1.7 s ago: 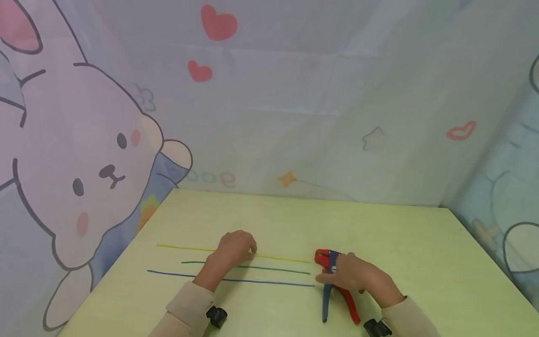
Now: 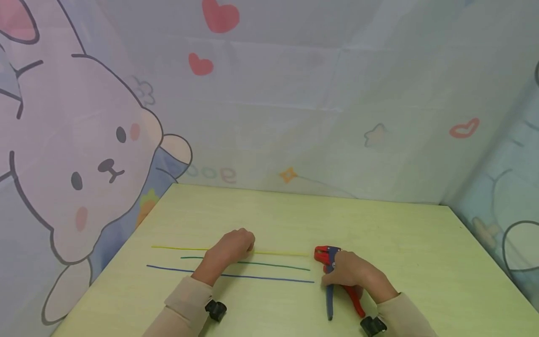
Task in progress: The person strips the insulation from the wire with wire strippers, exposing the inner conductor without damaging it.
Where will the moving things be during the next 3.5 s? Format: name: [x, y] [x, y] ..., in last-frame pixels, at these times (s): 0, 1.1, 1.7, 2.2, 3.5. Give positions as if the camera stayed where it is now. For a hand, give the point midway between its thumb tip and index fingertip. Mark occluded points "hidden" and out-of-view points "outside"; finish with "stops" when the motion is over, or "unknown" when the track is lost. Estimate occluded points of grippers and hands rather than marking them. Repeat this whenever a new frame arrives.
red and blue wire stripper: [336, 272] [341, 253] [337, 243] stops
yellow wire: [231, 251] [237, 241] [240, 235] [245, 233] [245, 229]
left hand: [246, 243] [255, 238] [257, 232] stops
right hand: [327, 274] [327, 258] [320, 249] [319, 253] [317, 249]

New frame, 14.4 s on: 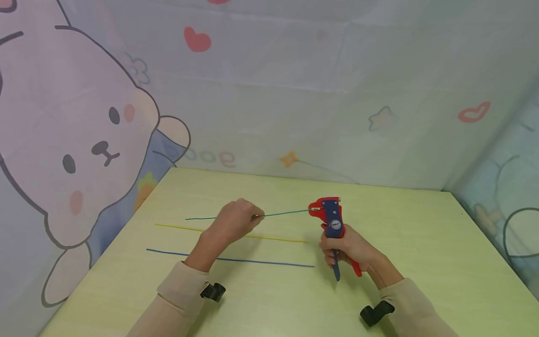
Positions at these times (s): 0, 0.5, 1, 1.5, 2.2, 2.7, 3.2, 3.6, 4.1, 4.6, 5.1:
red and blue wire stripper: [336, 230] [339, 229] [344, 225] [343, 225] [342, 230] [343, 230] [344, 231] [344, 231] [345, 231] stops
green wire: [253, 216] [254, 216] [244, 215] [244, 221] [244, 234] [243, 240] stops
blue wire: [231, 259] [231, 259] [231, 259] [231, 259] [231, 259] [231, 259] [231, 259] [231, 259] [231, 260] [235, 246] [238, 236]
left hand: [259, 219] [259, 218] [254, 217] [256, 219] [255, 229] [251, 233] [253, 235] [257, 244] [256, 254] [263, 238] [266, 225]
right hand: [317, 240] [320, 238] [324, 235] [325, 234] [328, 240] stops

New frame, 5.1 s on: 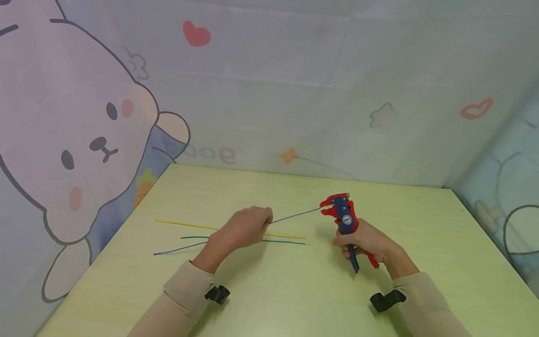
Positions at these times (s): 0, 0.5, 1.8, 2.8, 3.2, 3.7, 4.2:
blue wire: [238, 233] [246, 226] [248, 228] [246, 219] [247, 219] stops
right hand: [331, 237] [330, 238] [329, 241] [320, 234] stops

